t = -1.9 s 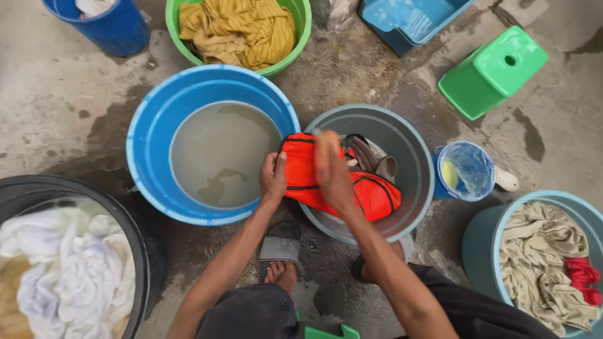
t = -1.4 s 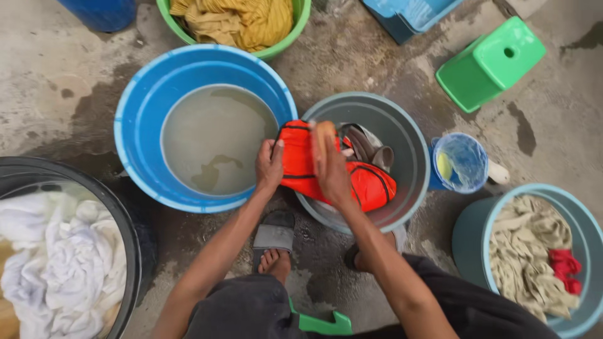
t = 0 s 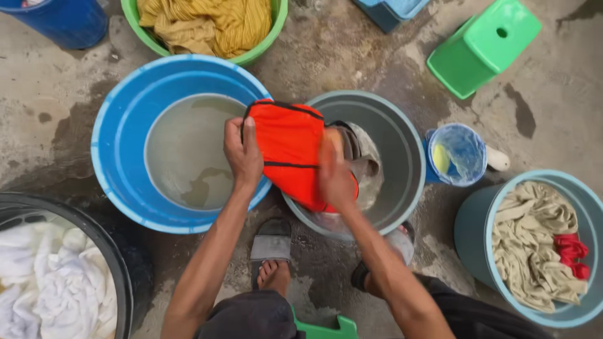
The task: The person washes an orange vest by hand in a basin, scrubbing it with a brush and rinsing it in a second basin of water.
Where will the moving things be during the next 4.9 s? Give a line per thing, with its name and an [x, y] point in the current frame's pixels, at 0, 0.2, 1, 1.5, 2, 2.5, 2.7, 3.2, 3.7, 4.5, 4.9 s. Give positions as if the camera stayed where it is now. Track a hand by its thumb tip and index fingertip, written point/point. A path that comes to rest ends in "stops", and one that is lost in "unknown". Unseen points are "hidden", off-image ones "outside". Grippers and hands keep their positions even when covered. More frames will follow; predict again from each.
orange vest with black trim: [297, 155] [288, 152] [292, 155] [288, 161] [286, 160] [295, 163] [297, 171] [335, 148] [301, 165] [304, 170] [329, 144]
wooden scrub brush: [332, 151] [297, 145] [319, 139] [314, 144] [361, 170] [341, 170] [329, 168] [409, 151] [357, 181] [353, 149] [436, 135]
left hand: [245, 117]/[248, 121] [240, 118]/[242, 122] [252, 114]/[252, 121] [239, 127]/[240, 133] [239, 125]/[229, 116] [272, 138]/[258, 117] [277, 150]/[272, 135] [316, 120]/[328, 105] [252, 159]/[265, 152] [288, 145]/[263, 143] [279, 75]/[283, 95]
right hand: [318, 160]/[327, 138] [294, 169]/[303, 144] [307, 154]/[316, 128] [306, 159]/[314, 137] [353, 177]/[372, 170] [332, 181]/[341, 176] [320, 184]/[326, 176] [395, 154]/[396, 152] [349, 186]/[354, 188] [344, 147]/[343, 151] [414, 134]/[418, 127]

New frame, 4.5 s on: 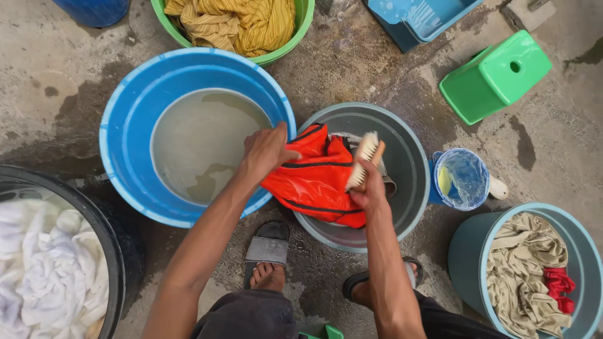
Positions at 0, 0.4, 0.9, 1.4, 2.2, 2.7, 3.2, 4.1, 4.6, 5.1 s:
orange vest with black trim: [316, 177] [347, 154] [312, 173] [308, 166] [311, 166] [318, 170] [311, 172] [312, 177] [315, 178] [318, 176]
wooden scrub brush: [366, 161] [454, 158] [357, 185] [332, 168] [357, 168] [277, 137] [211, 139] [319, 161] [346, 183] [340, 169]
left hand: [304, 151]/[280, 145] [307, 81]/[308, 101] [284, 123]/[283, 145] [273, 131]/[280, 144] [284, 134]/[279, 134] [281, 137]/[268, 127] [230, 146]/[200, 131] [299, 153]/[289, 130] [275, 158]/[275, 156] [282, 156]/[282, 164]
right hand: [358, 158]/[355, 162] [432, 155]/[436, 149] [346, 191]/[360, 189] [324, 182]/[331, 161] [348, 174]/[366, 156] [266, 191]/[283, 144] [258, 201]/[265, 165] [306, 164]/[331, 142] [330, 179]/[345, 160] [328, 169]/[343, 146]

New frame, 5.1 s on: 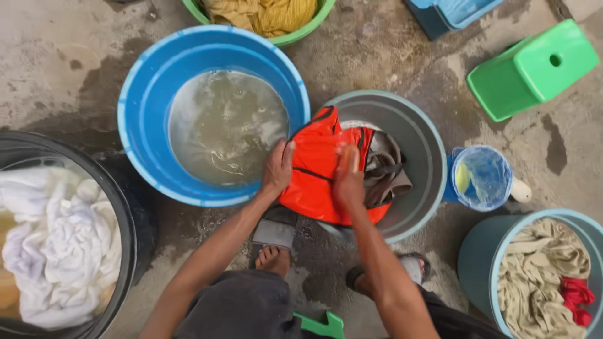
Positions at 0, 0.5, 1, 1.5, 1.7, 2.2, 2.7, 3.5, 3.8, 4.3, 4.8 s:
orange vest with black trim: [325, 168] [323, 169] [321, 172] [317, 162] [321, 156] [321, 175] [316, 184] [311, 157] [314, 162] [317, 167] [339, 172]
wooden scrub brush: [349, 162] [348, 158] [340, 160] [343, 143] [289, 136] [296, 150] [331, 159] [335, 188] [362, 173] [360, 136] [409, 142]
left hand: [290, 145]/[289, 153] [296, 145]/[293, 164] [291, 142]/[292, 159] [289, 126]/[292, 149] [272, 140]/[277, 152] [277, 152]/[281, 161] [289, 152]/[293, 159] [268, 111]/[276, 129] [280, 136]/[274, 151] [335, 104]/[317, 91] [394, 118]/[391, 120]
right hand: [336, 161]/[353, 138] [335, 166]/[349, 145] [327, 168]/[344, 142] [330, 166]/[345, 141] [293, 168]/[298, 141] [301, 169]/[308, 142] [325, 163]/[337, 138] [325, 194]/[330, 171] [358, 175]/[370, 166] [353, 143]/[355, 142] [392, 147]/[390, 145]

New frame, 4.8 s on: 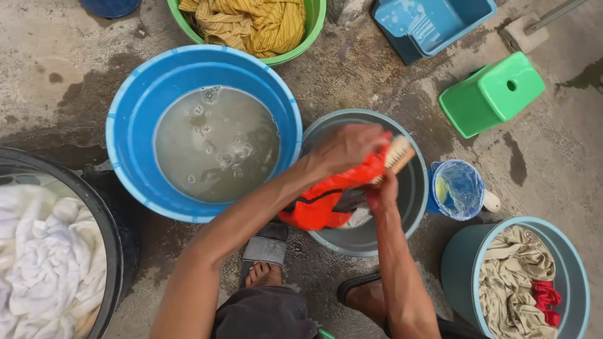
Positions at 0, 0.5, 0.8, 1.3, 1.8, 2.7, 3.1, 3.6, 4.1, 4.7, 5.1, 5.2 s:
orange vest with black trim: [332, 186] [330, 151] [309, 150] [304, 169] [325, 178] [307, 183] [306, 181] [304, 189] [307, 185] [308, 188] [351, 218] [359, 210]
wooden scrub brush: [394, 158] [402, 185] [390, 183] [375, 148] [384, 161] [342, 164] [341, 165] [338, 186] [356, 168] [390, 180] [393, 203] [397, 205]
left hand: [384, 136]/[381, 138] [317, 109]/[316, 108] [265, 108]/[265, 116] [286, 134]/[278, 139] [281, 133]/[283, 149] [270, 149]/[278, 173] [273, 145]/[277, 160] [284, 163]/[264, 145] [298, 147]/[304, 138] [304, 141]/[304, 138] [417, 187]/[413, 180] [427, 183]/[424, 173]
right hand: [379, 163]/[377, 161] [389, 191]/[386, 191] [377, 189]/[375, 187] [364, 155]/[360, 152] [368, 176]/[375, 176] [330, 156]/[340, 132] [338, 171]/[345, 148] [331, 193]/[339, 169] [341, 175]/[353, 173] [375, 185]/[378, 185] [384, 195]/[377, 192] [393, 196]/[384, 192]

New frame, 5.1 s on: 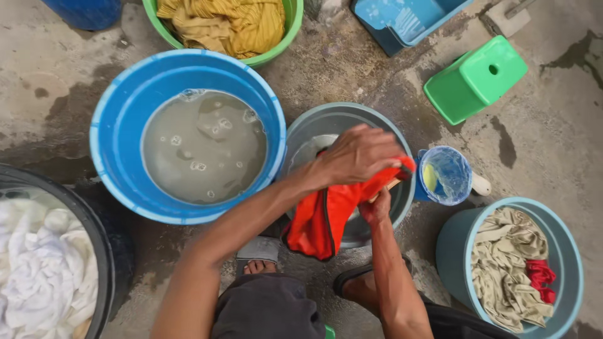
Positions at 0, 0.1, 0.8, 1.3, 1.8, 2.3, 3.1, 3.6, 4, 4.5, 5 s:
orange vest with black trim: [337, 198] [343, 189] [311, 155] [314, 146] [306, 164] [303, 163] [302, 161] stops
wooden scrub brush: [384, 186] [388, 189] [331, 142] [351, 145] [314, 148] [327, 148] [343, 181] [340, 179] [296, 146] [306, 132] [343, 128]
left hand: [397, 161]/[395, 156] [406, 155]/[404, 148] [296, 140]/[287, 142] [291, 143]/[278, 123] [282, 161]/[281, 176] [279, 156]/[269, 173] [275, 153]/[269, 172] [272, 154]/[267, 172] [273, 154]/[266, 173] [274, 154]/[269, 173] [279, 153]/[274, 169]
right hand: [374, 180]/[368, 177] [384, 179]/[375, 176] [330, 153]/[349, 132] [329, 159]/[345, 139] [306, 161]/[328, 135] [325, 150]/[334, 129] [340, 194]/[351, 174] [337, 187]/[350, 170] [292, 165]/[305, 138] [299, 151]/[310, 132] [327, 137]/[338, 126]

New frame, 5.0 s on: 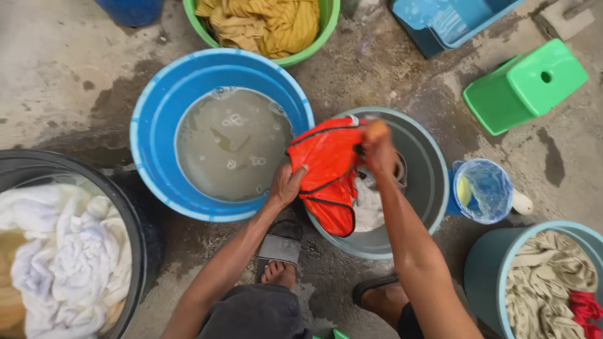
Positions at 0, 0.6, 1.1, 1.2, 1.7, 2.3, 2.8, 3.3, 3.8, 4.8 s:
orange vest with black trim: [327, 169] [325, 169] [330, 167] [332, 170] [327, 170] [325, 169] [329, 178] [342, 186] [350, 175] [349, 174]
wooden scrub brush: [375, 137] [339, 126] [297, 136] [290, 138] [347, 134] [402, 163] [335, 144] [379, 182] [398, 161] [380, 173]
left hand: [308, 161]/[301, 177] [301, 158]/[300, 176] [302, 159]/[301, 171] [298, 159]/[301, 171] [302, 161]/[302, 174] [304, 161]/[301, 167] [315, 177]/[312, 167] [338, 197]/[335, 181] [357, 191]/[370, 166] [358, 142]/[365, 131]
right hand: [357, 145]/[370, 134] [336, 145]/[346, 121] [303, 154]/[307, 132] [306, 151]/[304, 130] [349, 140]/[342, 130] [391, 168]/[413, 160] [328, 153]/[342, 136] [376, 171]/[376, 177] [380, 178]/[400, 162] [356, 187]/[377, 159]

